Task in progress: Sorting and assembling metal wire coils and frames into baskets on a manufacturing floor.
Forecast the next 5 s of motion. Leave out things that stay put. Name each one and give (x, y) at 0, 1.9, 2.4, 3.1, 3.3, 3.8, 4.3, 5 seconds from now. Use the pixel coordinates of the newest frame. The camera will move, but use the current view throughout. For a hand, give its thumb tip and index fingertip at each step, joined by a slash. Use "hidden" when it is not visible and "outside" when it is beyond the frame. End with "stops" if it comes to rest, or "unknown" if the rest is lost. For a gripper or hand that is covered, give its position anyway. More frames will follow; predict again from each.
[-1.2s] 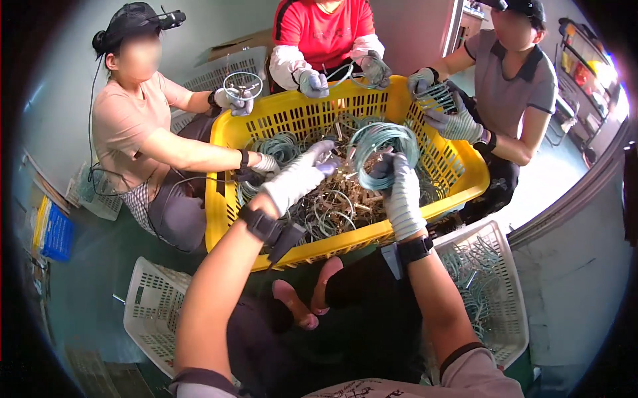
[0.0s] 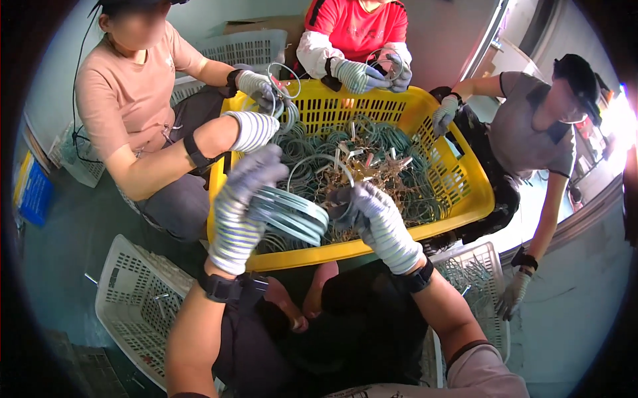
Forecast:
bundle of light blue wire rings: (289, 214) (254, 229) (258, 216) (265, 259) (242, 247) (265, 267) (242, 267) (203, 236)
three-pronged metal frame: hidden hidden (400, 124) (323, 195) (327, 202) (350, 190) (361, 186) (350, 195)
single light blue wire ring: (320, 183) (287, 170) (272, 163) (286, 163) (272, 161) (297, 169) (307, 205) (308, 198)
left hand: (273, 189)/(283, 171) (253, 198)/(250, 180) (244, 186)/(250, 171) (269, 194)/(274, 199) (237, 174)/(246, 182) (258, 192)/(270, 201) (255, 199)/(273, 219) (210, 166)/(230, 158)
right hand: (358, 190)/(342, 198) (370, 161)/(371, 153) (390, 124)/(392, 113) (340, 207)/(327, 211) (342, 226)/(324, 204) (349, 204)/(339, 203) (361, 197)/(343, 183) (347, 215)/(326, 224)

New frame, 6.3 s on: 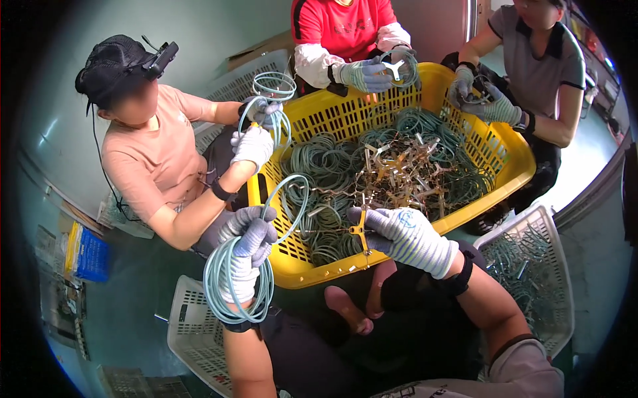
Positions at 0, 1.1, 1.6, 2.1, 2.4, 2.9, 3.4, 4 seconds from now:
bundle of light blue wire rings: (238, 281) (285, 280) (318, 293) (334, 293) (299, 285) (311, 285) (312, 283) (319, 276)
three-pronged metal frame: (351, 227) (367, 208) (357, 202) (351, 211) (346, 206) (350, 204) (349, 212) (353, 228)
single light blue wire ring: (285, 209) (321, 198) (351, 188) (336, 202) (349, 186) (352, 189) (350, 205) (369, 224)
left hand: (260, 221)/(268, 215) (286, 237)/(286, 218) (331, 240)/(314, 219) (341, 245)/(335, 223) (277, 224)/(271, 188) (329, 243)/(295, 197) (327, 240)/(313, 209) (320, 230)/(320, 209)
right hand: (370, 242)/(355, 214) (373, 227)/(367, 211) (370, 219)/(366, 229) (355, 227)/(353, 235) (368, 217)/(365, 240) (366, 217)/(354, 225) (372, 218)/(351, 237) (355, 255)/(343, 250)

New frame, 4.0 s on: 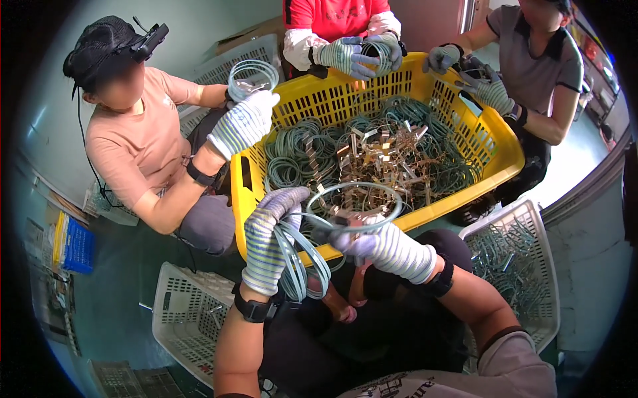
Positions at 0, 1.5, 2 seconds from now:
bundle of light blue wire rings: (301, 261) (242, 275) (271, 268)
three-pronged metal frame: (337, 211) (329, 203) (341, 190)
single light blue wire ring: (354, 207) (339, 207) (348, 200)
single light blue wire ring: hidden (286, 184) (304, 179)
left hand: (303, 213)/(303, 191) (262, 224)/(270, 209) (278, 223)/(277, 205)
right hand: (338, 238)/(327, 234) (357, 227)/(357, 212) (359, 214)/(350, 217)

